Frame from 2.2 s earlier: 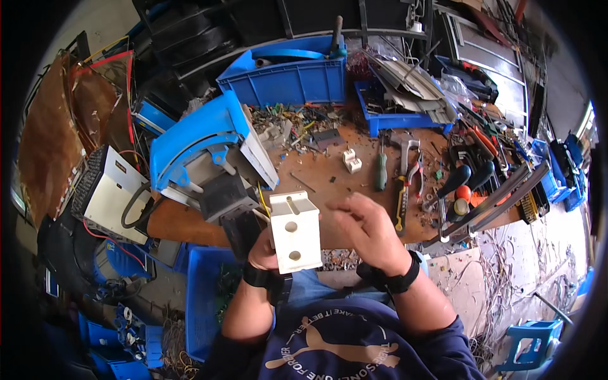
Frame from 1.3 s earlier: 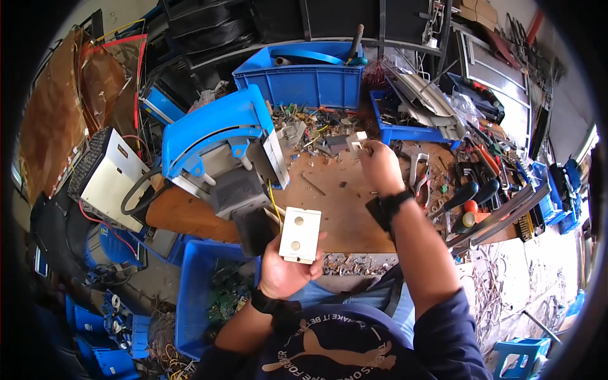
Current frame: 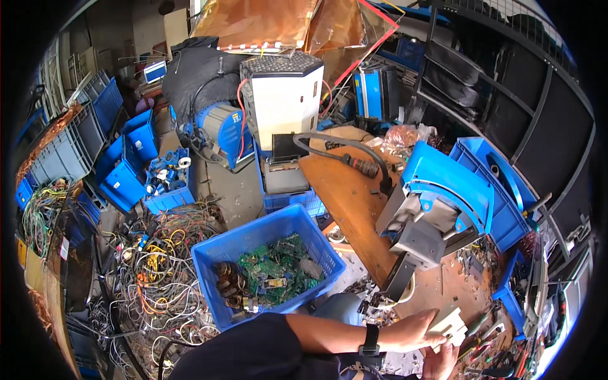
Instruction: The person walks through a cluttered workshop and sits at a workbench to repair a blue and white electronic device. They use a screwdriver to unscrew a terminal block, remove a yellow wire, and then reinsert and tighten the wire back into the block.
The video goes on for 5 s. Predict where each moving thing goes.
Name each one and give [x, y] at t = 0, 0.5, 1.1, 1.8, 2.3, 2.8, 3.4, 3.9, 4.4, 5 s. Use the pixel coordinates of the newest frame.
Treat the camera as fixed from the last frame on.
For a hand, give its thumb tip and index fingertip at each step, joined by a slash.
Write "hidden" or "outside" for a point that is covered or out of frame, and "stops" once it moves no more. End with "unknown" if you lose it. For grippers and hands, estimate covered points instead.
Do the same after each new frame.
cream plastic box with two holes: [447, 330] [439, 337] [420, 323] [427, 323] [434, 324] [424, 327] [421, 329] [425, 333] outside outside
left hand: [442, 337]/[439, 315] [416, 346]/[423, 325] [400, 325]/[412, 321] [406, 315]/[416, 311] [397, 315]/[411, 309] [401, 318]/[405, 311] [409, 325]/[406, 319] [395, 333]/[399, 328] [388, 329]/[399, 324] [376, 332]/[389, 325]
right hand: [434, 345]/[443, 332] [436, 347]/[438, 341] [445, 334]/[429, 321] [443, 336]/[430, 324] [434, 356]/[434, 330] [433, 344]/[431, 327] [432, 335]/[426, 317] [440, 341]/[430, 324] outside/[424, 359] unknown

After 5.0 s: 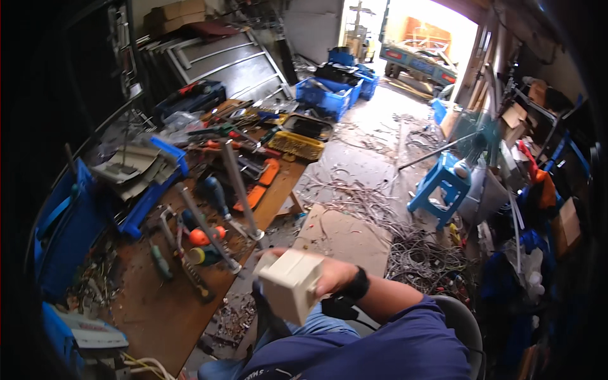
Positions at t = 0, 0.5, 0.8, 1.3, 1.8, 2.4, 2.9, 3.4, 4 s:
cream plastic box with two holes: [290, 283] [319, 216] [327, 205] [353, 239] [348, 249] [342, 259] [339, 263] [345, 270] [340, 273]
blue and white electronic device: [84, 342] [84, 342] [84, 342] [84, 342] [84, 342] hidden hidden [66, 339] [71, 339]
left hand: outside/[193, 377] outside outside outside outside outside [111, 377]/[111, 376] [96, 346]/[95, 350] [120, 349]/[112, 351]
right hand: [320, 292]/[265, 256] [344, 215]/[312, 201] [338, 205]/[326, 199] [349, 233]/[356, 225] [336, 246]/[339, 250] [336, 249]/[336, 254] [337, 251]/[335, 255] [341, 259]/[341, 262] [336, 263]/[337, 266]

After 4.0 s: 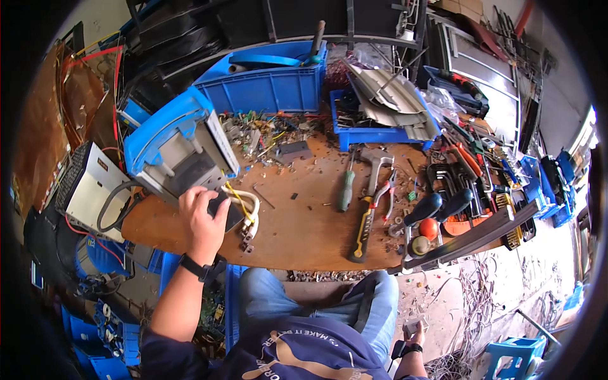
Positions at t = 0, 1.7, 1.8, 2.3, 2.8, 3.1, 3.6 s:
cream plastic box with two holes: [413, 330] [456, 354] [461, 361] [477, 358] [473, 373] outside outside
flat dark gray metal piece: [295, 150] hidden hidden [294, 6] [513, 35] [577, 171] [553, 222]
left hand: [224, 202]/[214, 196] [301, 138]/[298, 144] [300, 124]/[297, 128] [287, 13]/[286, 17] [490, 20]/[483, 23] [571, 160]/[561, 157] [548, 218]/[541, 216]
right hand: [422, 321]/[418, 323] [471, 344]/[466, 343] [474, 351]/[468, 352] [484, 358]/[481, 357] [477, 372]/[476, 372] outside [499, 378]/outside

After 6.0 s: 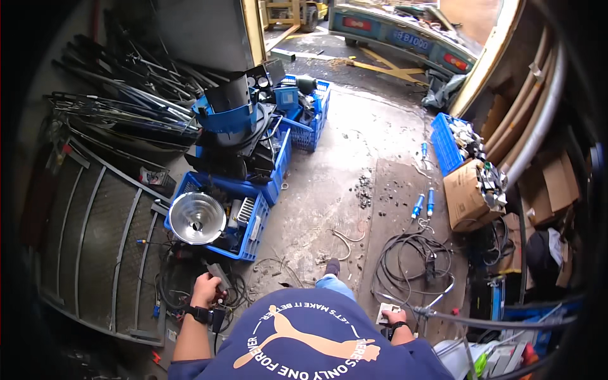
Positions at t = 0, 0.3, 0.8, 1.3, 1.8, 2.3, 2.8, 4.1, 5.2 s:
cream plastic box with two holes: [388, 313] [402, 257] [405, 221] [388, 206] [406, 184] [405, 164] [405, 125] [312, 92] [268, 148]
flat dark gray metal piece: [219, 276] [239, 231] [239, 178] [281, 135] hidden hidden hidden hidden hidden
left hand: [219, 280]/[221, 279] [238, 234]/[241, 233] [252, 180]/[254, 183] [281, 134]/[282, 137] [291, 98]/[288, 105] [299, 124]/[295, 126] [303, 87]/[301, 91] [356, 163]/[356, 170] [386, 184]/[390, 183]
right hand: [382, 312]/[391, 308] [398, 256]/[406, 253] [396, 221]/[403, 220] [383, 200]/[398, 207] [401, 178]/[413, 187] [400, 160]/[413, 171] [399, 122]/[405, 125] [314, 91]/[305, 92] [276, 147]/[260, 149]

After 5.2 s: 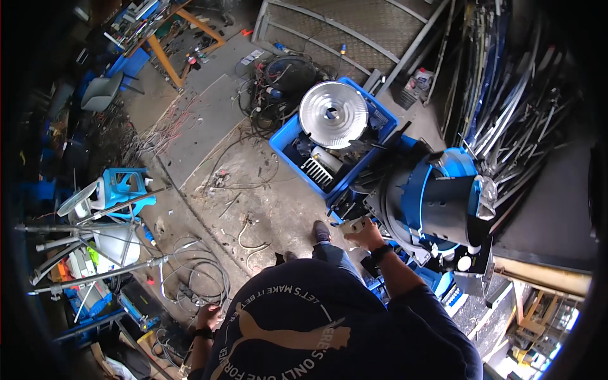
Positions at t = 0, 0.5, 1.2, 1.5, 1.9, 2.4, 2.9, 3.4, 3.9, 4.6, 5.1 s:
cream plastic box with two holes: [353, 229] [328, 200] [271, 141] [254, 124] [233, 103] hidden hidden hidden hidden [117, 205] [123, 211]
left hand: [221, 309]/[221, 313] [232, 311]/[230, 314] [190, 272]/[193, 277] [196, 263]/[199, 269] [226, 258]/[233, 265] [247, 255]/[256, 262] [222, 265]/[229, 268] [230, 266]/[236, 269] [201, 259]/[210, 263] [106, 216]/[116, 201] [109, 221]/[120, 209]
right hand: [345, 239]/[363, 219] [322, 205]/[334, 187] [313, 175]/[329, 160] [250, 140]/[262, 127] [221, 111]/[227, 103] [200, 121]/[205, 115] [171, 142]/[177, 137] [159, 155]/[163, 152] [153, 151]/[156, 151] [120, 206]/[107, 204] [114, 209]/[114, 215]

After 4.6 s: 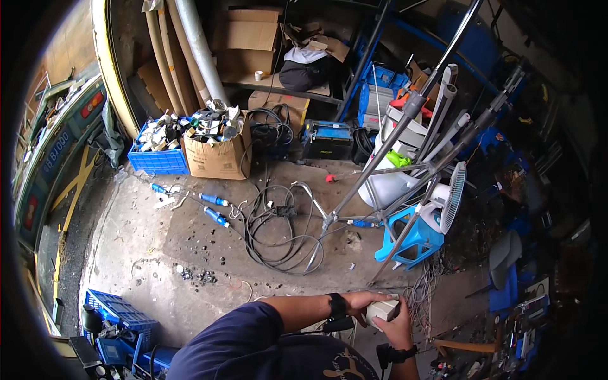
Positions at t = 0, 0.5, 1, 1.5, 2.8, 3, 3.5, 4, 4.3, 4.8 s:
cream plastic box with two holes: [382, 313] [369, 315] [366, 310] [365, 314] [333, 288] [317, 280] [262, 231] [188, 163] [173, 141] [167, 148]
left hand: [389, 295]/[390, 305] [379, 301]/[378, 306] [373, 298]/[372, 301] [372, 300]/[372, 302] [221, 285]/[216, 282] [182, 306]/[176, 306] [153, 297]/[156, 301] [171, 169]/[176, 175] [169, 134]/[176, 140] [167, 143]/[171, 151]
right hand: [376, 320]/[399, 295] [385, 305]/[382, 295] [389, 304]/[389, 294] [380, 310]/[381, 298] [344, 290]/[337, 284] [325, 280]/[321, 278] [267, 228]/[265, 230] [191, 157]/[190, 160] [185, 125]/[178, 140] [210, 153]/[208, 157]

